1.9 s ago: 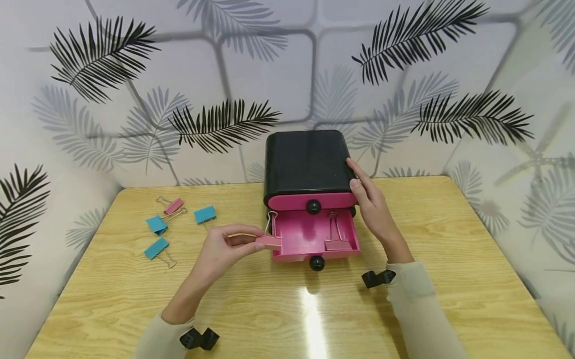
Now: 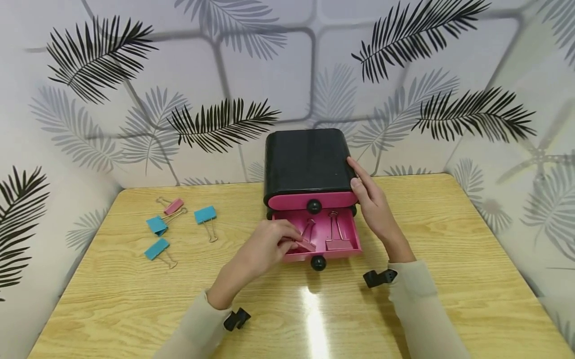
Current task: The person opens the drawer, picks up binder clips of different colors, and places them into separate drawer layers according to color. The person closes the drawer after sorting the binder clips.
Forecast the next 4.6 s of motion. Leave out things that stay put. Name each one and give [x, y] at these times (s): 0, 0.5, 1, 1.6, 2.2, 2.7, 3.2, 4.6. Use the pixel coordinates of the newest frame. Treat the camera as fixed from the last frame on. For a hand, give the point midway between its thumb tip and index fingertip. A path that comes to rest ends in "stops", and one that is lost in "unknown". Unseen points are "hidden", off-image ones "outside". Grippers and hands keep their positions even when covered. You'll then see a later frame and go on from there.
left hand: [302, 238] [307, 238] [307, 242] [309, 238] [298, 234] [280, 223] [249, 214] [196, 188]

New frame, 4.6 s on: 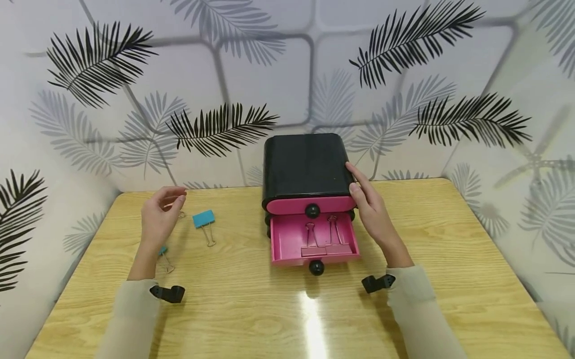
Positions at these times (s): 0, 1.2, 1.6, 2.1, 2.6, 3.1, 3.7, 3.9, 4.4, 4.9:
pink binder clip: hidden [173, 210] [172, 210] [169, 209] [173, 203] [183, 203] [190, 210] [193, 212] [204, 215] [203, 213]
left hand: [195, 192] [180, 208] [183, 209] [181, 209] [184, 203] [191, 201] [195, 207] [198, 209] [205, 210] [206, 211]

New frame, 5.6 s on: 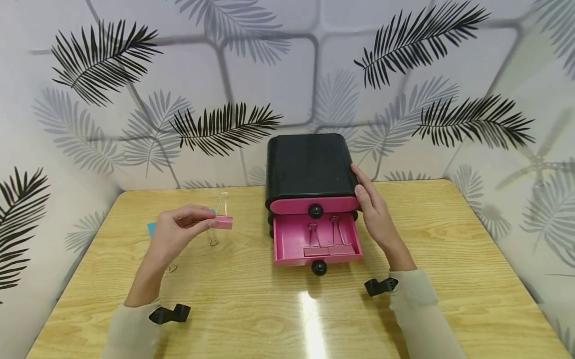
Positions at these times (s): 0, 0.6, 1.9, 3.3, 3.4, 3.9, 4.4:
pink binder clip: [222, 220] [233, 227] [268, 247] [285, 249] [288, 249] stops
left hand: [221, 216] [232, 223] [265, 239] [286, 242] [287, 242] [289, 246] [284, 244]

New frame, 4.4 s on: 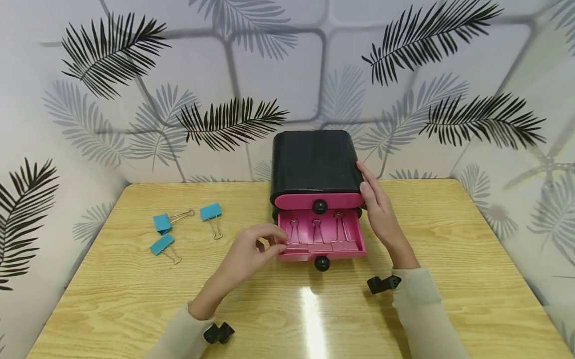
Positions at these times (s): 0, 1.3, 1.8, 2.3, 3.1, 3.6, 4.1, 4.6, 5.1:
pink drawer with black knob: [321, 237] [321, 237] [321, 237] [321, 237] [319, 234] [319, 223] [319, 221] stops
left hand: [288, 240] [305, 261] [315, 266] [323, 262] [321, 252] [323, 236] [321, 223] stops

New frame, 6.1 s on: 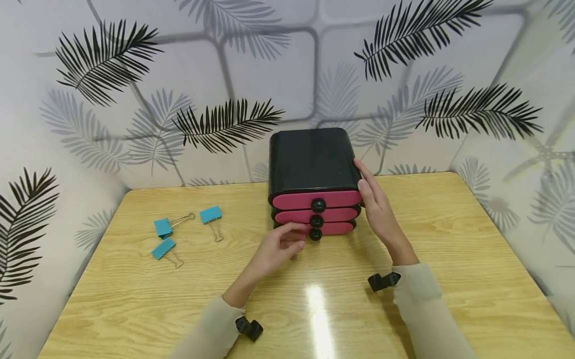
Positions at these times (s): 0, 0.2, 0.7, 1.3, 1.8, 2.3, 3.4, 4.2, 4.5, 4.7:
pink drawer with black knob: [315, 229] [315, 229] [315, 230] [316, 232] [316, 237] [317, 242] [319, 245] stops
left hand: [307, 232] [311, 231] [315, 232] [316, 233] [317, 244] [317, 257] [319, 268] [301, 259] [289, 245] [279, 234]

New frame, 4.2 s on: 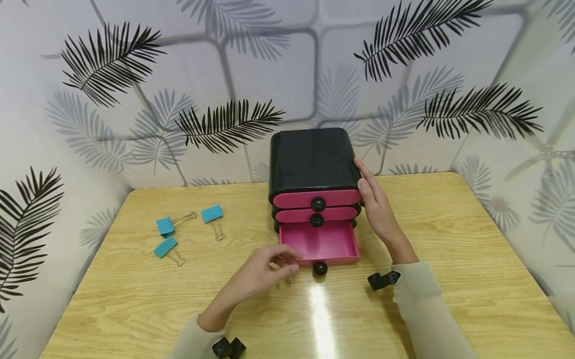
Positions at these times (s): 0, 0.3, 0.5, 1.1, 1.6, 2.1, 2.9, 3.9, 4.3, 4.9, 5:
blue binder clip: [212, 214] [212, 214] [212, 214] [212, 214] [212, 214] [212, 214] [212, 214] [217, 222] [226, 228] [233, 229] [232, 230]
left hand: [301, 258] [290, 244] [279, 234] [252, 217] [227, 210] [222, 206] [221, 210] [229, 215] [233, 218] [237, 221] [238, 220]

